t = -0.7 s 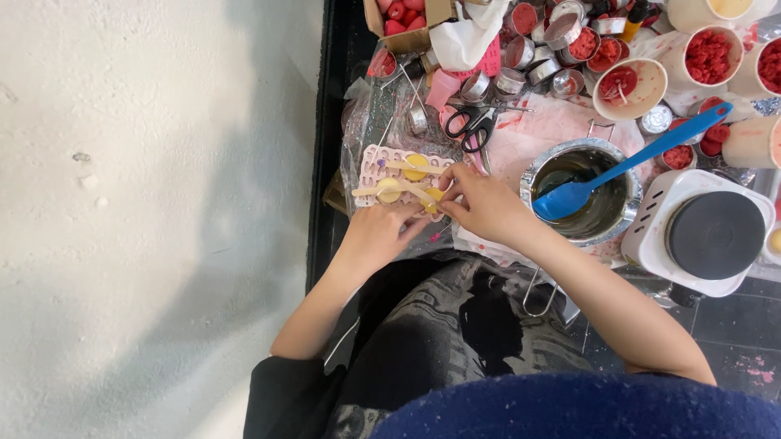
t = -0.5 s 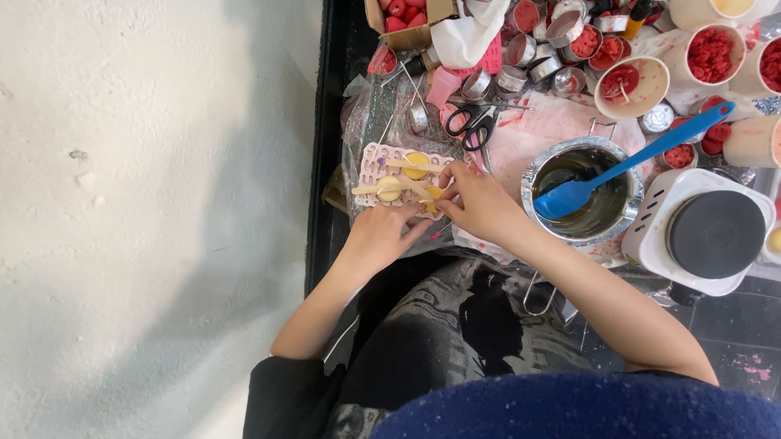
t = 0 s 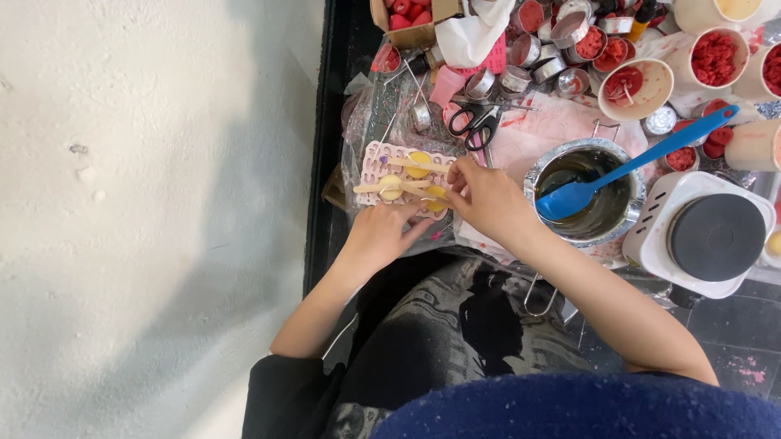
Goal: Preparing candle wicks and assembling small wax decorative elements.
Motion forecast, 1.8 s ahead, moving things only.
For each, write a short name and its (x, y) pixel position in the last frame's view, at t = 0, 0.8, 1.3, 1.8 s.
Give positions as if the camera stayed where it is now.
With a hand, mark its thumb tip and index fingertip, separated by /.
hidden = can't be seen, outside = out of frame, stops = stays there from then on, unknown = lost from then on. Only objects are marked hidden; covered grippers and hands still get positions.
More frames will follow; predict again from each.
left hand: (429, 222)/(425, 207) (428, 219)/(422, 206) (363, 211)/(367, 201) (380, 167)/(381, 147)
right hand: (449, 194)/(455, 181) (454, 217)/(459, 193) (455, 172)/(457, 153) (442, 169)/(441, 154)

